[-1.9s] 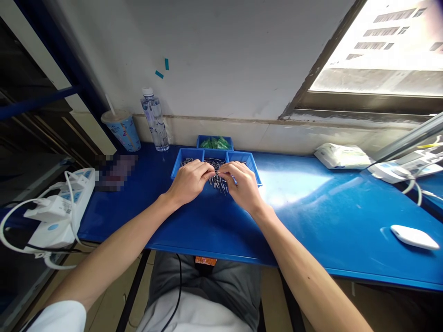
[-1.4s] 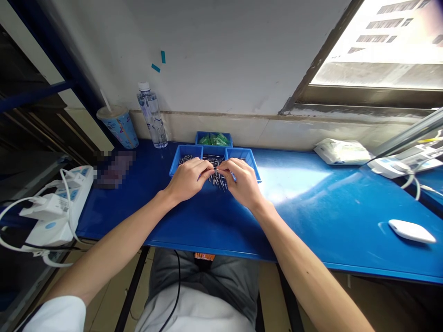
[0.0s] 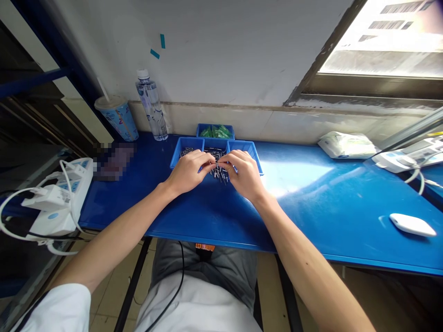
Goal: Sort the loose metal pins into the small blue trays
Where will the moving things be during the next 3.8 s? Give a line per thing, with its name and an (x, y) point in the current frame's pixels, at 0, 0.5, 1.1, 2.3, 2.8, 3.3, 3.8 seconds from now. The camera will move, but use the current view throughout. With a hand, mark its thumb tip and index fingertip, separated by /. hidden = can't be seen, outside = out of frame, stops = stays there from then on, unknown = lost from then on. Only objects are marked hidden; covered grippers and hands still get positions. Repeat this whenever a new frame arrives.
thin metal pin: (217, 164) (217, 164) (217, 164) (218, 163) (249, 137) hidden hidden
left hand: (216, 164)/(215, 167) (216, 165)/(214, 168) (216, 165)/(214, 168) (217, 163)/(215, 166) (212, 163)/(212, 164) (214, 176)/(216, 177) (214, 176)/(216, 173)
right hand: (222, 160)/(220, 168) (223, 161)/(220, 168) (222, 161)/(220, 168) (223, 160)/(220, 166) (257, 141)/(254, 147) (257, 141)/(255, 144) (249, 143)/(247, 148)

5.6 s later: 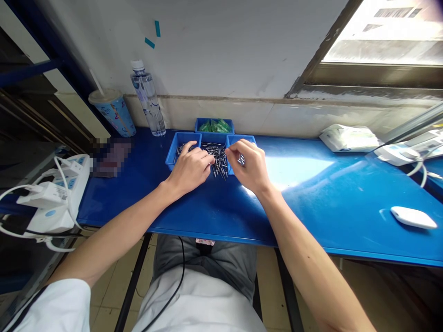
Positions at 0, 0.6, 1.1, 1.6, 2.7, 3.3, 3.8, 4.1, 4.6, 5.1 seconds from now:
left hand: (207, 162)/(213, 165) (215, 161)/(214, 166) (223, 162)/(223, 153) (220, 156)/(217, 153) (218, 160)/(217, 162) (218, 156)/(216, 159) (217, 157)/(216, 160) (216, 159)/(217, 160) (219, 158)/(217, 160) (215, 154)/(213, 157)
right hand: (227, 149)/(230, 159) (216, 164)/(214, 167) (221, 160)/(213, 160) (219, 156)/(214, 156) (221, 151)/(234, 166) (222, 151)/(227, 164) (222, 153)/(221, 160) (219, 156)/(220, 164) (219, 154)/(224, 164) (226, 152)/(226, 159)

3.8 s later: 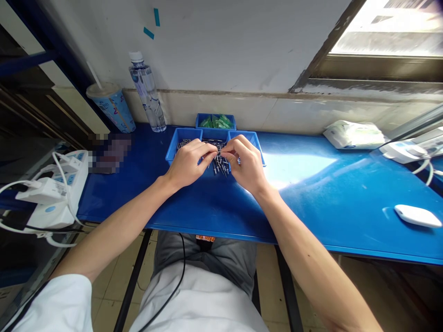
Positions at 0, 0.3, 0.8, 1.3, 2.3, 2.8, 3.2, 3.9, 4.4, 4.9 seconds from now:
right hand: (223, 149)/(222, 157) (220, 152)/(222, 160) (221, 150)/(226, 161) (228, 148)/(227, 156) (220, 150)/(235, 166) (222, 150)/(221, 158) (225, 148)/(223, 155) (224, 149)/(224, 158) (224, 150)/(223, 157) (221, 152)/(220, 158)

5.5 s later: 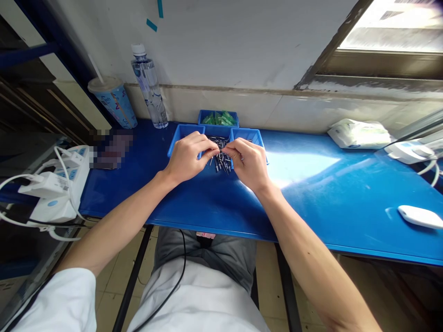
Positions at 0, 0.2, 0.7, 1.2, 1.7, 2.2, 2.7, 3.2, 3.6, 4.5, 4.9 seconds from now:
left hand: (220, 149)/(217, 153) (218, 148)/(216, 151) (209, 153)/(210, 150) (206, 159)/(207, 159) (206, 162)/(205, 162) (203, 163)/(204, 166) (208, 161)/(210, 165) (217, 152)/(218, 155) (219, 153)/(220, 154) (219, 150)/(217, 153) (220, 149)/(216, 155)
right hand: (225, 147)/(225, 156) (229, 145)/(226, 153) (274, 122)/(266, 126) (268, 126)/(258, 126) (262, 126)/(255, 128) (258, 127)/(255, 129) (259, 127)/(254, 130) (221, 156)/(222, 160) (224, 150)/(221, 155) stops

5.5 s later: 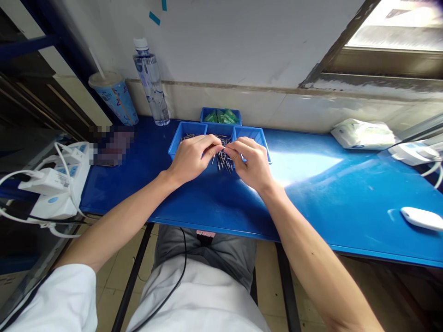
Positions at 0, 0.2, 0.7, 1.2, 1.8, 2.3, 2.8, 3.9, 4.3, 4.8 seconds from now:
thin metal pin: (224, 148) (223, 145) (225, 144) (224, 146) (226, 148) (225, 149) (224, 147) (225, 149) (227, 150) (253, 126)
right hand: (226, 148)/(224, 156) (227, 147)/(219, 150) (232, 143)/(224, 145) (230, 146)/(223, 151) (227, 146)/(237, 165) (226, 147)/(236, 163) (230, 145)/(226, 152) (228, 145)/(233, 157) (229, 144)/(235, 158) (263, 128)/(257, 135)

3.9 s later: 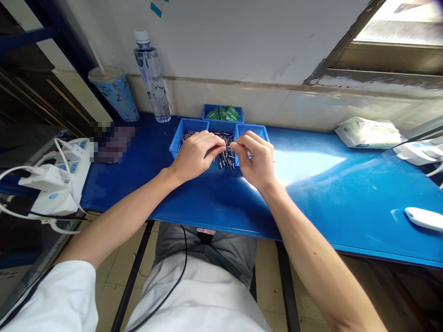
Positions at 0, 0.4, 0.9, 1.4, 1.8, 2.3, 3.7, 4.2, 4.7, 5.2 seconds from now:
thin metal pin: (228, 147) (229, 147) (257, 123) hidden hidden hidden hidden hidden hidden hidden
left hand: (227, 147)/(223, 151) (228, 148)/(224, 151) (221, 142)/(218, 146) (216, 159)/(222, 154) (220, 166)/(223, 160) (219, 165)/(220, 164) (223, 145)/(223, 147) (223, 144)/(221, 148) stops
right hand: (230, 142)/(235, 154) (231, 141)/(237, 156) (267, 125)/(261, 132) (260, 127)/(257, 130) (242, 139)/(239, 143) (237, 143)/(233, 146) (224, 146)/(221, 149) (232, 143)/(231, 150) (228, 145)/(226, 152) (228, 143)/(232, 156)

